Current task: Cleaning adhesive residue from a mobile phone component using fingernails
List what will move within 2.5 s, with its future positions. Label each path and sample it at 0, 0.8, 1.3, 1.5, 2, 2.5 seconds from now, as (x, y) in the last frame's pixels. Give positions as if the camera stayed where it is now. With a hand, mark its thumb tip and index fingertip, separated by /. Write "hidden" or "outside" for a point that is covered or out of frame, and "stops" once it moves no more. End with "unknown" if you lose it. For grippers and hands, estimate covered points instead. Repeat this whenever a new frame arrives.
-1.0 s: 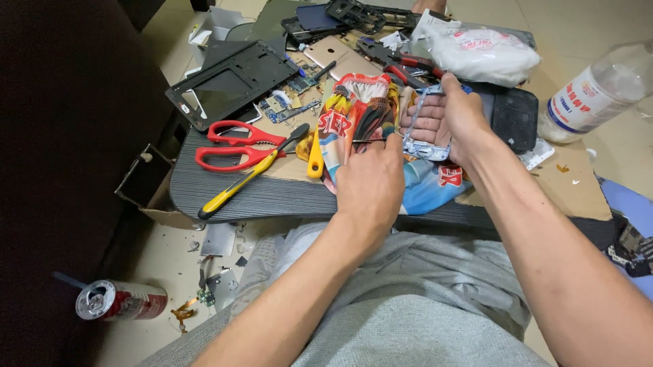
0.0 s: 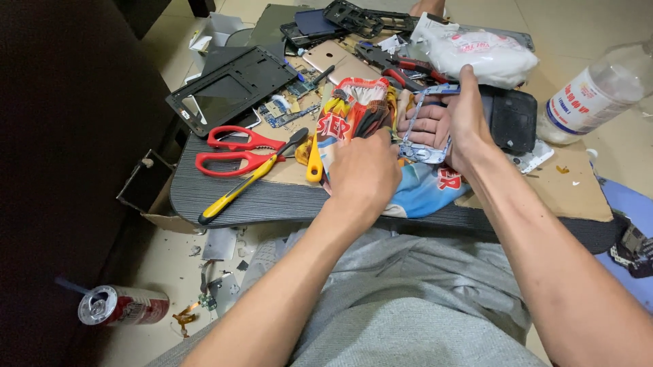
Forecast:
left hand: (393, 151)/(384, 153) (389, 155)/(380, 156) (391, 159)/(381, 162) (386, 165)/(384, 161) (381, 172)/(382, 158) (388, 163)/(385, 158)
right hand: (470, 67)/(416, 102) (458, 70)/(426, 98) (436, 78)/(412, 106) (433, 77)/(411, 103) stops

